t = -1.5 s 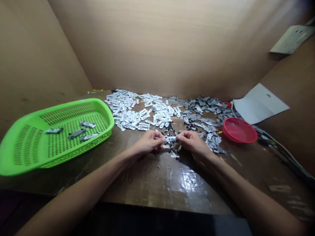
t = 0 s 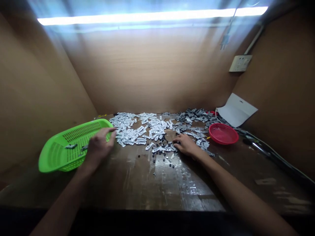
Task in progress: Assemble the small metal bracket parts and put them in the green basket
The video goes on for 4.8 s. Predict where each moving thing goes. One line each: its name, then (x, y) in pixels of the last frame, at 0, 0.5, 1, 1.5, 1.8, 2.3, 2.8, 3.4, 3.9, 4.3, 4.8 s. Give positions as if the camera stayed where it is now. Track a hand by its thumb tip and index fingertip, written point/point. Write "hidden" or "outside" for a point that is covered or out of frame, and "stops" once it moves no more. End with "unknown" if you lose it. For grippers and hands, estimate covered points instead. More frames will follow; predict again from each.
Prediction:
left hand: (117, 136)/(118, 132) (154, 143)/(156, 142) (160, 149)/(159, 151) (158, 151)/(157, 153) (157, 149)/(156, 152) (157, 148)/(155, 150) stops
right hand: (175, 144)/(173, 142) (171, 146)/(171, 143) (167, 144)/(165, 144) (169, 145)/(169, 146) (171, 144)/(171, 145) (174, 142)/(172, 142) (170, 143)/(172, 143) (165, 148)/(166, 148) (165, 146)/(165, 147) (168, 143)/(167, 142) (166, 148)/(164, 147)

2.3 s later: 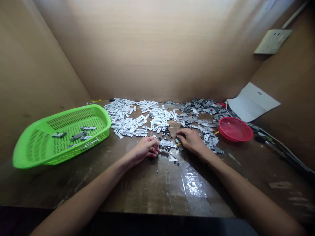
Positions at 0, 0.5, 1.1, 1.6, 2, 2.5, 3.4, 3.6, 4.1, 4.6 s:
right hand: (180, 136)/(177, 136) (177, 138)/(178, 138) (170, 145)/(171, 144) (171, 142)/(170, 142) (175, 138)/(173, 137) (172, 144)/(169, 143) (174, 146)/(171, 146) (173, 152)/(169, 151) (172, 149)/(171, 149) (180, 132)/(179, 132)

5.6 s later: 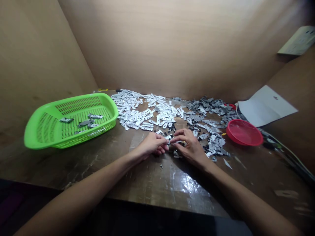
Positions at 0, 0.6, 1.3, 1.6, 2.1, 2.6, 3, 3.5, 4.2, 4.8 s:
metal bracket base plate: (168, 138) (172, 139) (172, 138) (173, 139) (173, 138) (172, 138) (172, 139) (172, 139) (174, 141) (174, 141)
metal bracket cover plate: hidden hidden hidden hidden hidden hidden hidden hidden (186, 136) (179, 138)
right hand: (175, 144)/(172, 143) (192, 129)/(189, 128) (199, 129)/(195, 127) (200, 129)/(196, 127) (217, 154)/(212, 154) (203, 140)/(198, 141) (197, 134)/(196, 134) (198, 131)/(196, 129) (191, 135)/(191, 131) (187, 137)/(187, 137)

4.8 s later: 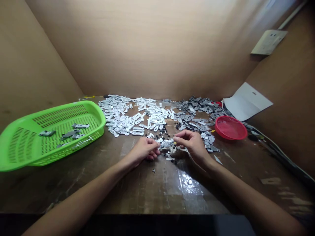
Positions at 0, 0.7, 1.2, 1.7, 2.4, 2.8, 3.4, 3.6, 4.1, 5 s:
metal bracket base plate: (164, 144) (164, 144) (164, 143) (165, 142) (159, 134) (77, 116) hidden hidden hidden hidden
metal bracket cover plate: (168, 141) (166, 142) (165, 142) (165, 141) (160, 133) (78, 115) hidden hidden hidden hidden
metal bracket base plate: hidden hidden hidden hidden hidden hidden (158, 142) (159, 142) (164, 143) (163, 140)
left hand: (162, 145)/(159, 150) (162, 145)/(159, 150) (160, 144)/(158, 149) (160, 143)/(159, 147) (157, 138)/(154, 142) (89, 116)/(94, 116) (154, 132)/(155, 133) (158, 136)/(157, 137) (165, 149)/(164, 151) (158, 142)/(156, 145)
right hand: (176, 139)/(176, 139) (172, 140)/(174, 142) (173, 140)/(172, 140) (173, 140)/(171, 142) (177, 136)/(175, 138) (204, 136)/(203, 135) (182, 141)/(180, 136) (181, 142)/(178, 137) (171, 151)/(166, 146) (177, 149)/(174, 148)

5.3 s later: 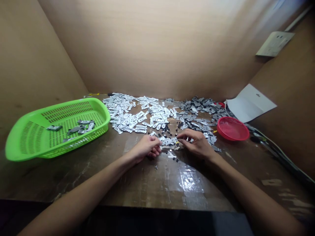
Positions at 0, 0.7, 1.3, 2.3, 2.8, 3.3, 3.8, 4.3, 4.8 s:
right hand: (181, 141)/(178, 140) (177, 144)/(174, 144) (181, 145)/(178, 144) (186, 139)/(184, 137) (189, 132)/(187, 128) (179, 140)/(178, 139) (171, 150)/(168, 149) stops

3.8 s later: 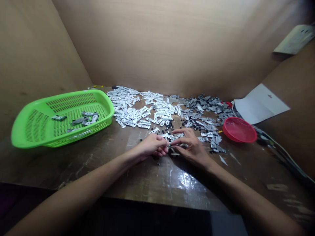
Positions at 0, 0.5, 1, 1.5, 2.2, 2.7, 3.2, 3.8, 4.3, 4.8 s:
metal bracket cover plate: hidden hidden hidden hidden hidden hidden hidden hidden (180, 128) (173, 136)
left hand: (170, 144)/(169, 148) (170, 144)/(168, 148) (170, 144)/(169, 147) (169, 142)/(167, 145) stops
right hand: (176, 147)/(173, 146) (176, 147)/(172, 145) (176, 146)/(173, 145) (188, 132)/(185, 131) (210, 125)/(208, 121) (197, 131)/(193, 129) (193, 132)/(190, 132) (202, 125)/(199, 122) (190, 128)/(186, 126) (180, 137)/(180, 138)

